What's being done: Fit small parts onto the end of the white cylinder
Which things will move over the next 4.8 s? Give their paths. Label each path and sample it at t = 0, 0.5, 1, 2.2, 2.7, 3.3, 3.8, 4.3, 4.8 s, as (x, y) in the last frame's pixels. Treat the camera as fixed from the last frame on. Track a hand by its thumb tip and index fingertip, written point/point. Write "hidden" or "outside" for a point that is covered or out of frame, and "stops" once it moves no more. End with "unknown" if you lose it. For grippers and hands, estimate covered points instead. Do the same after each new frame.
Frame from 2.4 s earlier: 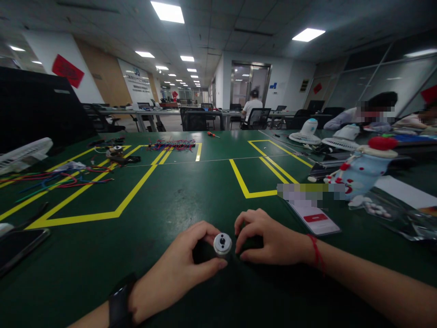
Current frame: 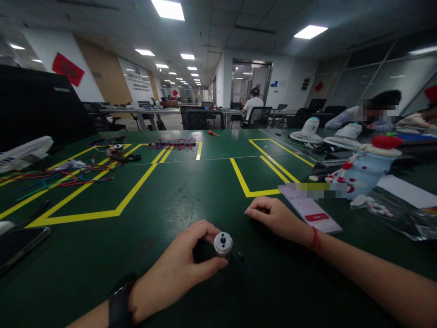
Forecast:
small dark metal ring: (240, 255) (230, 231) (223, 239) (240, 251) (243, 253) (222, 236) (223, 239) (223, 239) (237, 236)
right hand: (249, 210)/(248, 214) (232, 237)/(230, 233) (236, 216)/(229, 210) (246, 259)/(243, 254) (253, 202)/(252, 207) (227, 240)/(225, 236) (241, 207)/(239, 209) (235, 224)/(231, 212) (239, 239)/(238, 238)

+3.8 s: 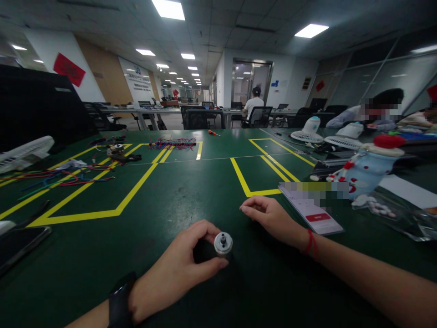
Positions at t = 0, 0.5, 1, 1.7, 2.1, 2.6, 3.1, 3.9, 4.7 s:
small dark metal ring: (223, 240) (223, 240) (237, 237) (242, 252) (224, 236) (222, 239) (222, 239) (222, 239) (238, 252)
right hand: (242, 207)/(239, 209) (235, 224)/(232, 212) (239, 239)/(239, 238) (248, 245)/(244, 235) (230, 239)/(228, 234) (245, 204)/(244, 208) (242, 228)/(239, 228) (228, 242)/(219, 242) (246, 221)/(242, 222)

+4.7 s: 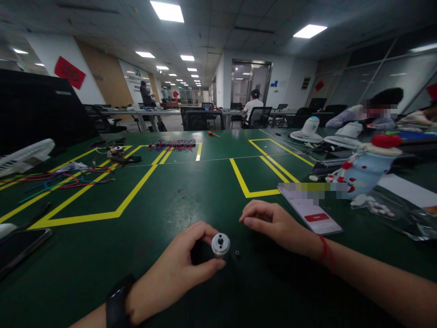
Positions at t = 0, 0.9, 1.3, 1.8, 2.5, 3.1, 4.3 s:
small dark metal ring: (237, 253) (220, 241) (221, 240) (221, 240) (238, 253) (242, 255) (242, 255)
right hand: (245, 223)/(241, 224) (224, 246)/(218, 244) (247, 203)/(244, 201) (240, 217)/(239, 215) (244, 253)/(240, 252) (247, 215)/(245, 217) (232, 230)/(224, 221)

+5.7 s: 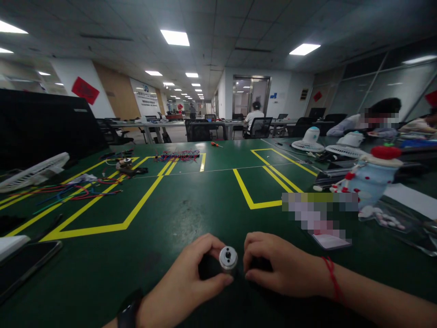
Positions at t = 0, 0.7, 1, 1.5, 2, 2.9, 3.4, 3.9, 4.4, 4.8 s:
small dark metal ring: (245, 274) (250, 275) (237, 241) (227, 255) (228, 254) (245, 270) (248, 265) (248, 265) (227, 251) (229, 254)
right hand: (251, 280)/(248, 276) (258, 282)/(249, 264) (239, 249)/(237, 244) (232, 260)/(227, 257) (254, 216)/(261, 229) (250, 275)/(242, 271) (253, 277)/(241, 257) (256, 274)/(249, 261) (231, 254)/(224, 251) (239, 248)/(230, 244)

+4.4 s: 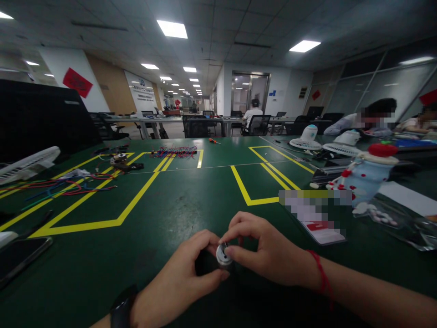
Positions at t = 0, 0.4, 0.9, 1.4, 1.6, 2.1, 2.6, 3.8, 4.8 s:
small dark metal ring: (224, 247) (225, 250) (225, 250) (225, 245) (237, 249) (243, 259) (243, 259) (243, 259) (239, 252)
right hand: (228, 250)/(220, 247) (236, 243)/(227, 239) (250, 210)/(248, 217) (228, 245)/(225, 244) (242, 252)/(240, 250) (247, 235)/(245, 235) (247, 269)/(241, 253) (251, 213)/(249, 222) (243, 253)/(240, 252)

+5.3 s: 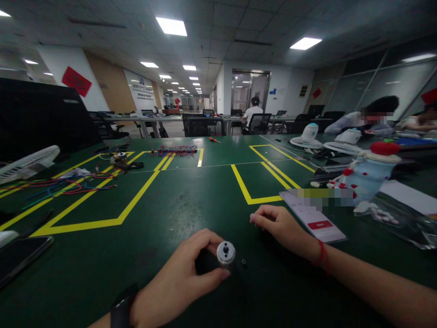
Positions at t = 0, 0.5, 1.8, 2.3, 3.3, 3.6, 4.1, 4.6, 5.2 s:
small dark metal ring: (243, 262) (240, 257) (226, 248) (240, 261) (230, 238) (224, 250) (226, 249) (226, 249) (237, 247)
right hand: (252, 215)/(253, 225) (244, 261)/(240, 257) (233, 254)/(227, 239) (247, 267)/(240, 263) (233, 242)/(231, 240) (229, 252)/(221, 250) (254, 201)/(247, 210) (244, 227)/(243, 230) (241, 250)/(240, 248)

